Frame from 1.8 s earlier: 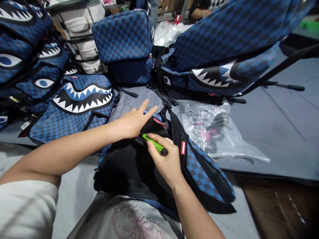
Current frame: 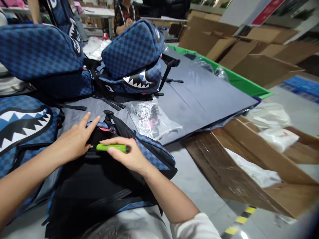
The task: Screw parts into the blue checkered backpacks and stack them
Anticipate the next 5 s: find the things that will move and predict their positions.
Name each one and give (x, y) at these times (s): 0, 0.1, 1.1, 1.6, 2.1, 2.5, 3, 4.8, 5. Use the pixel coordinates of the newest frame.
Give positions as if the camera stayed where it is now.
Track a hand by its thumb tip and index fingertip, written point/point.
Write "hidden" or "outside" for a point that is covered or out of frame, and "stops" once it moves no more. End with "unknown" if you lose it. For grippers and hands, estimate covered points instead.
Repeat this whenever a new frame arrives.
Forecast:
blue checkered shark backpack: (107, 176) (108, 174) (112, 174) (112, 176) (110, 183) (107, 184) (106, 183) outside outside
green screwdriver: (112, 148) (168, 138) (177, 138) (180, 138) (120, 146) (108, 153) (91, 154) hidden hidden
small black and pink patch: hidden hidden hidden (164, 133) (103, 149) hidden hidden hidden hidden
left hand: (87, 142)/(98, 116) (87, 142)/(98, 117) (87, 143)/(98, 117) (89, 143)/(99, 116) (89, 154)/(76, 129) (91, 164)/(70, 137) (89, 164)/(70, 136) (34, 90)/(3, 63) (51, 151)/(12, 134)
right hand: (111, 148)/(105, 144) (158, 134)/(151, 128) unknown

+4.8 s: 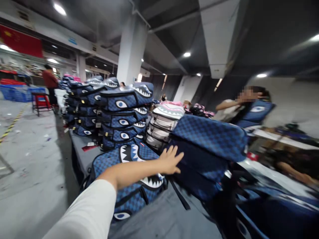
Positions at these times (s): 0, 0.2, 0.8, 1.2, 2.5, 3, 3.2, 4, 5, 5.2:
blue checkered shark backpack: (127, 178) (127, 178) (133, 193) (137, 207) outside outside outside outside outside outside
left hand: (181, 171)/(183, 152) (145, 208)/(145, 172) unknown

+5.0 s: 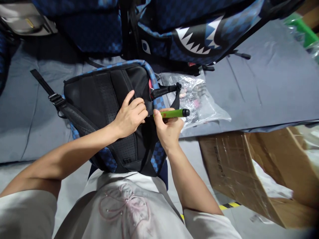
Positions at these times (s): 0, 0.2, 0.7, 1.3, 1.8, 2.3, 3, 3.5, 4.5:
blue checkered shark backpack: (115, 116) (115, 116) (117, 120) (122, 130) (120, 130) (121, 135) (139, 176) (141, 159) (136, 148)
green screwdriver: (171, 114) (172, 113) (173, 117) (167, 109) (163, 112) (163, 115) (167, 165) (162, 165) (157, 134)
left hand: (146, 118)/(143, 116) (146, 117)/(143, 116) (146, 118)/(144, 117) (147, 117)/(144, 116) (146, 120)/(143, 114) (141, 118)/(138, 107) (132, 137)/(131, 130) (137, 127)/(156, 89) (139, 117)/(163, 90)
right hand: (155, 110)/(156, 115) (154, 110)/(155, 115) (156, 112)/(157, 115) (152, 109)/(154, 114) (154, 109)/(152, 113) (156, 111)/(154, 113) (144, 149)/(136, 147) (149, 159)/(143, 146) (151, 134)/(146, 129)

